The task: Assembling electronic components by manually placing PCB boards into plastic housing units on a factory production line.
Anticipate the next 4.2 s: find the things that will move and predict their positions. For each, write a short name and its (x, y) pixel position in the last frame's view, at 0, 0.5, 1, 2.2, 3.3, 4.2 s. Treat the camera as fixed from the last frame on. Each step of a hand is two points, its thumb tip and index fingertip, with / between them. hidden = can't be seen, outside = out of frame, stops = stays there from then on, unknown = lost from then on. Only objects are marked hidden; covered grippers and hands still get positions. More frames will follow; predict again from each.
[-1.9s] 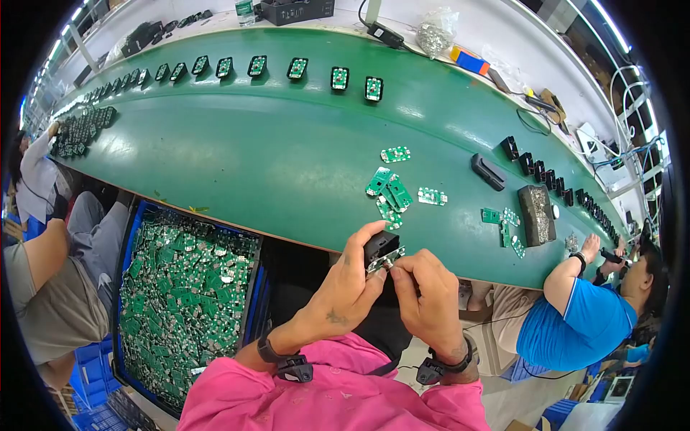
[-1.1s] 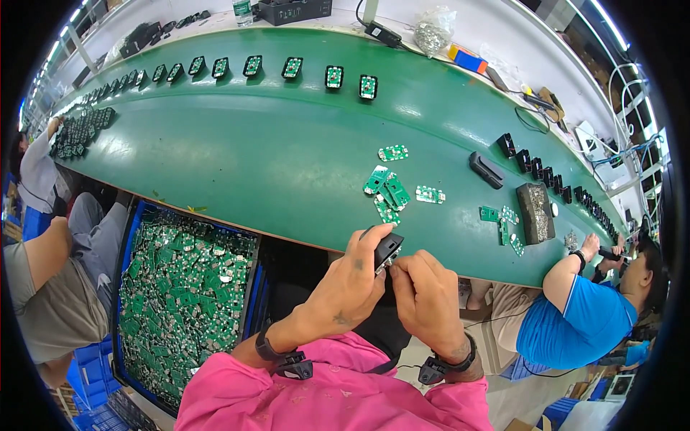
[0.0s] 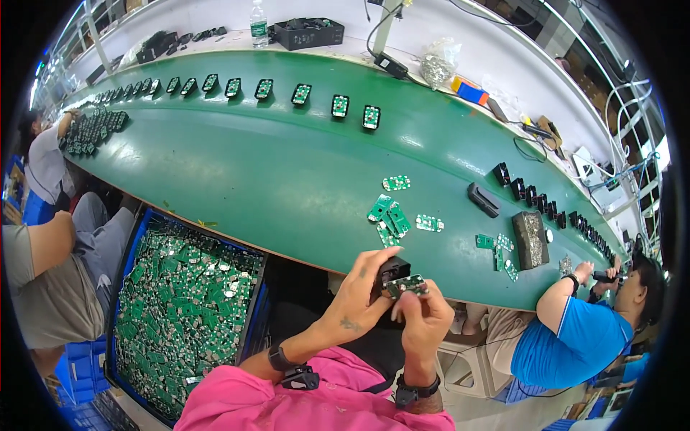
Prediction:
black plastic housing: (392, 272) (402, 288) (395, 282) (404, 274) (393, 126) (375, 124)
green circuit board: (406, 286) (405, 294) (398, 294) (404, 272) (393, 125) (376, 123)
black plastic housing: (501, 173) (501, 173) (501, 173) (501, 173) (493, 170) (325, 246)
left hand: (393, 289)/(394, 245) (381, 294)/(393, 260) (369, 281)/(370, 249) (384, 279)/(390, 260) (385, 120)/(379, 111) (310, 231)/(334, 229)
right hand: (408, 293)/(404, 291) (398, 299)/(399, 299) (381, 285)/(381, 286) (401, 277)/(402, 261) (491, 171)/(496, 168) (387, 220)/(382, 210)

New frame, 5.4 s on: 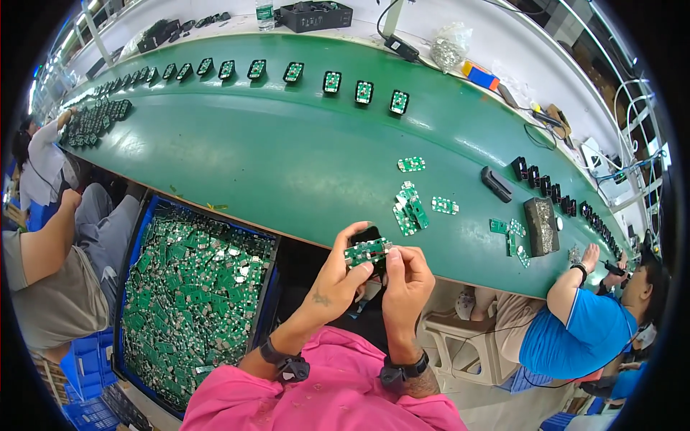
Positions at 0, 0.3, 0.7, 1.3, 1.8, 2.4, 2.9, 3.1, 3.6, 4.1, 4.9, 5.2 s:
black plastic housing: (367, 241) (367, 247) (372, 257) (376, 252) (382, 267) (388, 261) (400, 257) (404, 259) (386, 243) (395, 250) (387, 257) (390, 258)
green circuit board: (368, 251) (371, 254) (371, 261) (374, 261) (379, 272) (381, 269) (392, 269) (397, 269) (389, 255) (397, 265) (402, 267) (402, 270)
left hand: (369, 267)/(366, 229) (368, 265)/(363, 228) (366, 271)/(368, 234) (374, 282)/(363, 220) (374, 292)/(383, 239) (376, 280)/(383, 242) (387, 281)/(379, 234) (391, 281)/(382, 231) (382, 268)/(369, 216) (391, 276)/(379, 225) (390, 279)/(391, 225) (387, 286)/(395, 232)
right hand: (397, 252)/(388, 253) (393, 256)/(391, 258) (397, 253)/(394, 257) (378, 276)/(378, 288) (393, 267)/(399, 266) (386, 285)/(385, 275) (404, 269)/(396, 268) (413, 266)/(402, 267) (406, 270)/(404, 265) (412, 261)/(407, 263) (405, 280)/(408, 276) (405, 282)/(408, 281)

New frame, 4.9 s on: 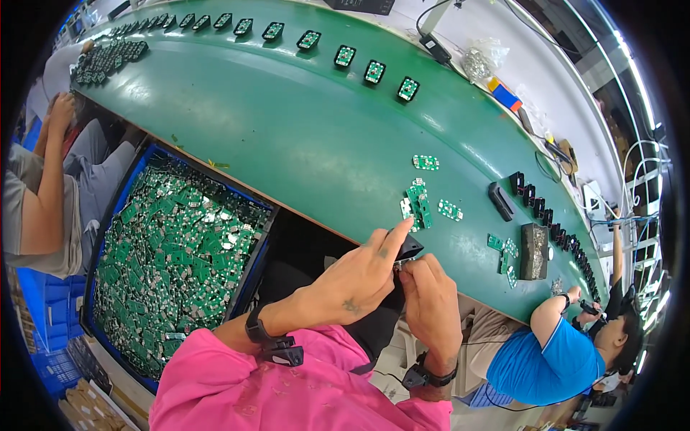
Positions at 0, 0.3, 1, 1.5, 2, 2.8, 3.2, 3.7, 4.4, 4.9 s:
black plastic housing: (408, 250) (408, 252) (421, 242) (390, 249) (370, 278) (378, 268) (385, 259) (395, 261) (418, 107) (423, 99)
green circuit board: (404, 263) (403, 265) (423, 251) (395, 256) (366, 282) (377, 270) (384, 259) (395, 259) (417, 107) (423, 98)
left hand: (389, 273)/(403, 218) (384, 279)/(404, 225) (410, 263)/(419, 229) (395, 280)/(402, 235) (378, 283)/(386, 252) (374, 273)/(381, 255) (382, 258)/(388, 242) (394, 256)/(402, 238) (418, 98)/(418, 93) (421, 142)/(419, 137)
right hand: (404, 276)/(408, 273) (403, 278)/(406, 277) (427, 257)/(423, 261) (406, 259)/(402, 258) (380, 275)/(378, 285) (390, 278)/(394, 291) (393, 270)/(392, 266) (406, 258)/(403, 262) (490, 234)/(491, 237) (502, 187)/(513, 195)

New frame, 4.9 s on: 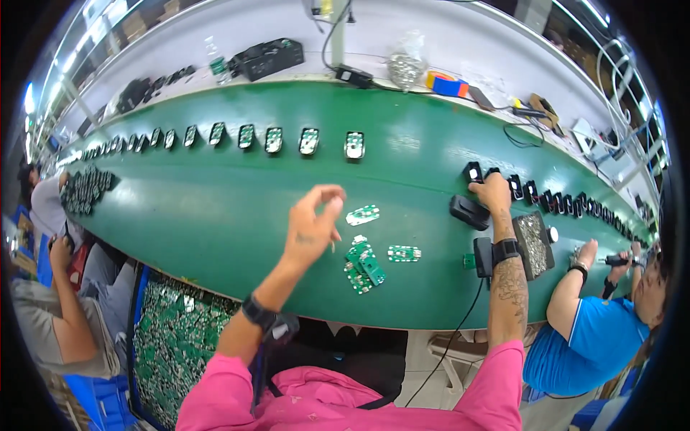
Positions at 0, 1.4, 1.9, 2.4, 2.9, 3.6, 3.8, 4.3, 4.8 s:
black plastic housing: (473, 175) (317, 317) (322, 316) (322, 316) (329, 314) (329, 319) (324, 316) (320, 322) (326, 326)
green circuit board: (371, 268) (332, 341) (341, 338) (343, 332) (338, 330) (331, 328) (329, 326) (327, 335) (331, 341)
left hand: (337, 201)/(339, 193) (302, 308)/(325, 295) (308, 307)/(332, 296) (307, 307)/(332, 297) (312, 308)/(334, 299) (338, 336)/(328, 300) (329, 335)/(324, 299) (325, 341)/(313, 298) (326, 348)/(323, 302)
right hand: (469, 186)/(485, 188) (354, 323)/(360, 337) (359, 319)/(365, 334) (365, 316)/(369, 330) (356, 322)/(359, 332) (344, 324)/(341, 320) (344, 331)/(340, 330) (342, 342)/(344, 342) (346, 349)/(349, 350)

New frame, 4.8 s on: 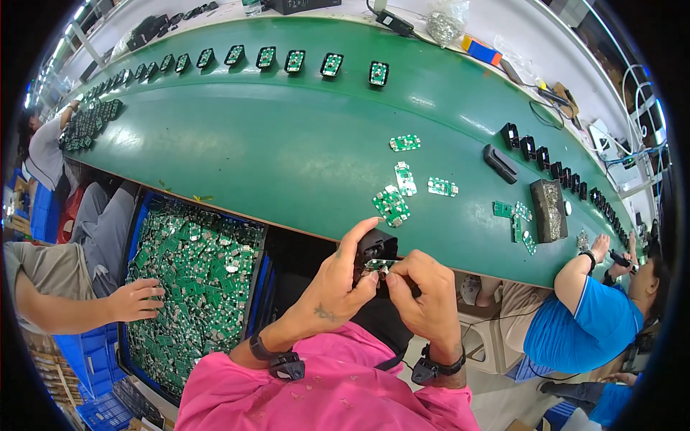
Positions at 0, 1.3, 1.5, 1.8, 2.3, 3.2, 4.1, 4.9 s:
black plastic housing: (376, 247) (378, 247) (382, 248) (384, 249) (350, 239) (381, 257) (414, 277) (400, 261)
green circuit board: (379, 265) (383, 267) (386, 270) (386, 270) (346, 249) (378, 285) (410, 280) (397, 261)
left hand: (367, 276)/(371, 221) (374, 279)/(363, 220) (373, 280)/(369, 219) (372, 281)/(370, 219) (347, 258)/(347, 215) (383, 277)/(379, 230) (392, 287)/(406, 254) (389, 264)/(398, 244)
right hand: (392, 277)/(396, 278) (398, 279)/(401, 280) (399, 282)/(403, 282) (397, 282)/(400, 282) (367, 263)/(373, 266) (394, 278)/(387, 286) (418, 280)/(421, 287) (404, 264)/(399, 258)

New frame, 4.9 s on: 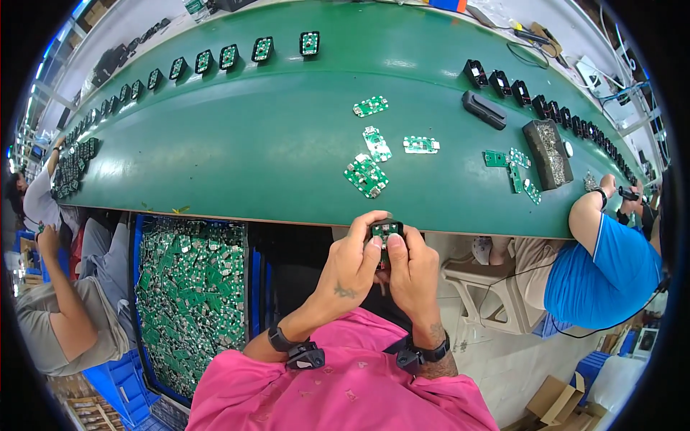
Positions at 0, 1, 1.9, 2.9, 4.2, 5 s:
black plastic housing: (386, 235) (354, 48) (341, 44) stops
green circuit board: (386, 234) (355, 47) (341, 42) stops
black plastic housing: (475, 73) (475, 73) (438, 47) (400, 222) (402, 277) (396, 262)
green circuit board: (422, 144) (422, 144) (422, 144) (475, 209) (462, 224) (431, 275)
left hand: (375, 239)/(383, 215) (347, 44)/(346, 39) (434, 68)/(426, 37) (396, 260)/(411, 196) (383, 298)/(418, 248) (382, 295)/(406, 234)
right hand: (392, 237)/(388, 231) (431, 191)/(434, 187) (418, 172)/(433, 148) (455, 231)/(457, 223) (469, 242)/(457, 245) (447, 273)/(437, 289)

